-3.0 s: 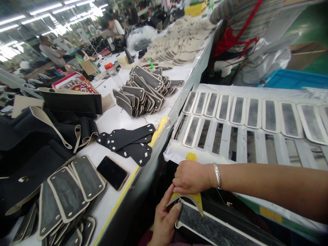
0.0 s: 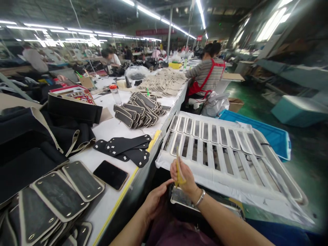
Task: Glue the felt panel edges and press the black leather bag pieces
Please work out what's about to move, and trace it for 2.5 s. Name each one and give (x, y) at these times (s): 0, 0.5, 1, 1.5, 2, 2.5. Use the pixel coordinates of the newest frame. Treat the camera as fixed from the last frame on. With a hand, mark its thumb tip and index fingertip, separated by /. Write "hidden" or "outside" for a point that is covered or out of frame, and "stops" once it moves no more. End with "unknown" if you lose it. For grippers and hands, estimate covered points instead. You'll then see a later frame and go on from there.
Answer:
yellow plastic scraper: (179, 174) outside (188, 245) (177, 230) (173, 223) (179, 218)
left hand: (170, 187)/(175, 180) (176, 195)/(173, 180) (177, 193)/(176, 183) (179, 195)/(180, 184) (178, 192)/(180, 182) (181, 188)/(181, 181)
right hand: (176, 161)/(173, 175) (202, 234)/(195, 226) (183, 224)/(179, 230) (176, 216)/(174, 232) (172, 215)/(171, 232) (180, 210)/(173, 226)

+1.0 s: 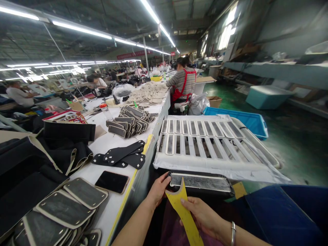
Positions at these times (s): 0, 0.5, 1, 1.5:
yellow plastic scraper: (186, 215) (177, 208) (174, 205) (176, 198)
right hand: (179, 199)/(178, 207) (174, 197)/(175, 211) (172, 198)/(173, 213) (176, 189)/(174, 206)

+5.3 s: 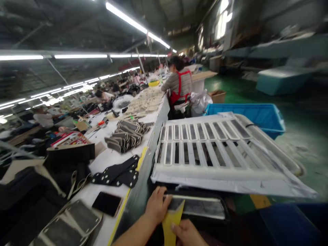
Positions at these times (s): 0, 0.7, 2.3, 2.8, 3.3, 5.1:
yellow plastic scraper: (171, 224) (160, 200) (149, 189) (147, 186) (156, 185) (153, 177)
black bag with grey felt base panel: (196, 206) (190, 217) (178, 213) (180, 210) (182, 210) (184, 209)
left hand: (171, 200)/(169, 194) (150, 220)/(151, 202) (148, 214)/(151, 199) (150, 211)/(152, 199) (150, 208)/(153, 198) (152, 198)/(155, 197)
right hand: (167, 216)/(167, 229) (153, 196)/(155, 197) (141, 185)/(145, 182) (140, 185)/(143, 184) (147, 181)/(152, 178) (149, 172)/(152, 171)

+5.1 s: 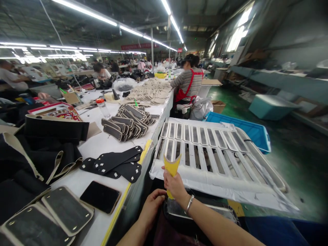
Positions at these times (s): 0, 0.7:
yellow plastic scraper: (171, 174) (223, 181)
black bag with grey felt base panel: (205, 213) (198, 215)
left hand: (166, 195)/(168, 193) (177, 192)/(176, 192)
right hand: (169, 167)/(168, 166) (223, 184)/(226, 179)

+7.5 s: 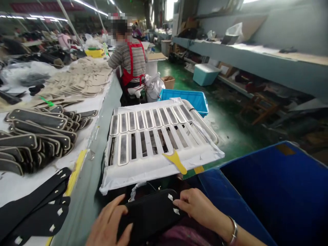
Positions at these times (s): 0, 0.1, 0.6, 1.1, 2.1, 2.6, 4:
black bag with grey felt base panel: (151, 236) (163, 189) (173, 191) (173, 191) (179, 197) (176, 193) (154, 191)
black leather piece with white tabs: (146, 213) (139, 215) (144, 217) (143, 218) (145, 226) (145, 217) (142, 219)
left hand: (139, 220)/(137, 212) (156, 218)/(156, 205) (167, 218)/(171, 193) (170, 220)/(172, 192) (175, 219)/(177, 191) (172, 217)/(175, 191) (176, 217)/(172, 190)
right hand: (175, 201)/(185, 211) (177, 200)/(186, 211) (180, 201)/(191, 212) (181, 202)/(191, 212) (181, 206)/(191, 217) (182, 207)/(190, 213) (178, 193)/(170, 189)

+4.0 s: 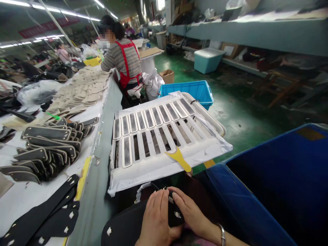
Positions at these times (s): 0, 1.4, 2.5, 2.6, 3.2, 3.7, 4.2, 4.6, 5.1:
black bag with grey felt base panel: (151, 193) (124, 195) (122, 197) (122, 198) (120, 200) (132, 198) (136, 243) (137, 242) (135, 195)
black leather piece with white tabs: (139, 222) (130, 222) (130, 221) (131, 222) (129, 219) (133, 223) (136, 222) (137, 222) (137, 220)
left hand: (176, 217)/(169, 191) (91, 231)/outside (92, 238)/(88, 245) (93, 238)/(93, 234) (95, 241)/(100, 220) (96, 239)/(101, 223) (124, 214)/(124, 215) (121, 214)/(125, 215) outside/(127, 206)
right hand: (174, 194)/(168, 189) (122, 236)/(112, 210) (122, 235)/(106, 221) (123, 235)/(105, 224) (123, 235)/(102, 233) (116, 224)/(114, 211) (137, 197)/(147, 198) (139, 197)/(152, 200) (144, 245)/(139, 201)

